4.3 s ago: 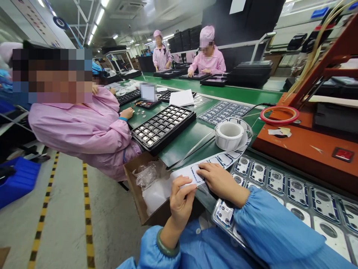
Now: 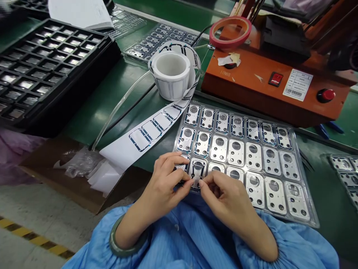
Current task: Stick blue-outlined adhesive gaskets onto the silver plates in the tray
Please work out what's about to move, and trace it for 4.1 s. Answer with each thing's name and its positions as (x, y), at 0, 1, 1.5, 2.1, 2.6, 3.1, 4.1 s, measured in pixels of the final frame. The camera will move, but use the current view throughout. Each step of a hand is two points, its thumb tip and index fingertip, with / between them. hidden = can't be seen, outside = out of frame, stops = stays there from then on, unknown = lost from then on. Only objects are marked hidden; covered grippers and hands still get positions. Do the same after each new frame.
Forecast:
blue-outlined adhesive gasket: (197, 173) (198, 175) (197, 173) (201, 178) (199, 169) (203, 172) (196, 172)
silver plate with holes: (197, 173) (197, 173) (197, 173) (201, 177) (199, 165) (201, 169) (196, 172)
left hand: (189, 178)/(189, 182) (190, 179)/(188, 182) (187, 177)/(186, 182) (185, 182)/(189, 180) (182, 182)/(188, 180) (174, 175)/(180, 162) (189, 178)/(189, 179)
right hand: (202, 182)/(203, 191) (205, 186)/(208, 194) (201, 187)/(208, 192) (213, 190)/(212, 190) (205, 182)/(206, 184) (208, 182)/(210, 185) (203, 188)/(206, 191)

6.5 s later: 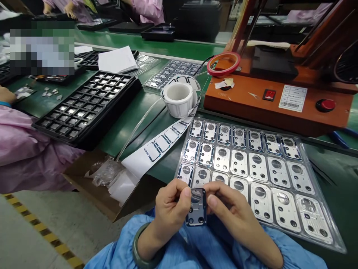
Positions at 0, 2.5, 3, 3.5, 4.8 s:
blue-outlined adhesive gasket: (196, 207) hidden hidden (161, 199) hidden
silver plate with holes: (196, 207) hidden hidden (161, 199) hidden

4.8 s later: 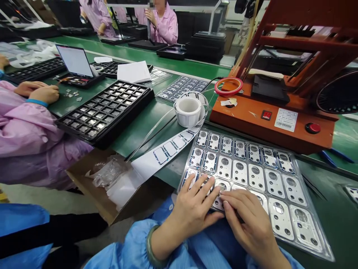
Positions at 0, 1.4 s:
left hand: (224, 215)/(221, 189) (184, 195)/(185, 185)
right hand: (227, 205)/(220, 199) (206, 216)/(197, 201)

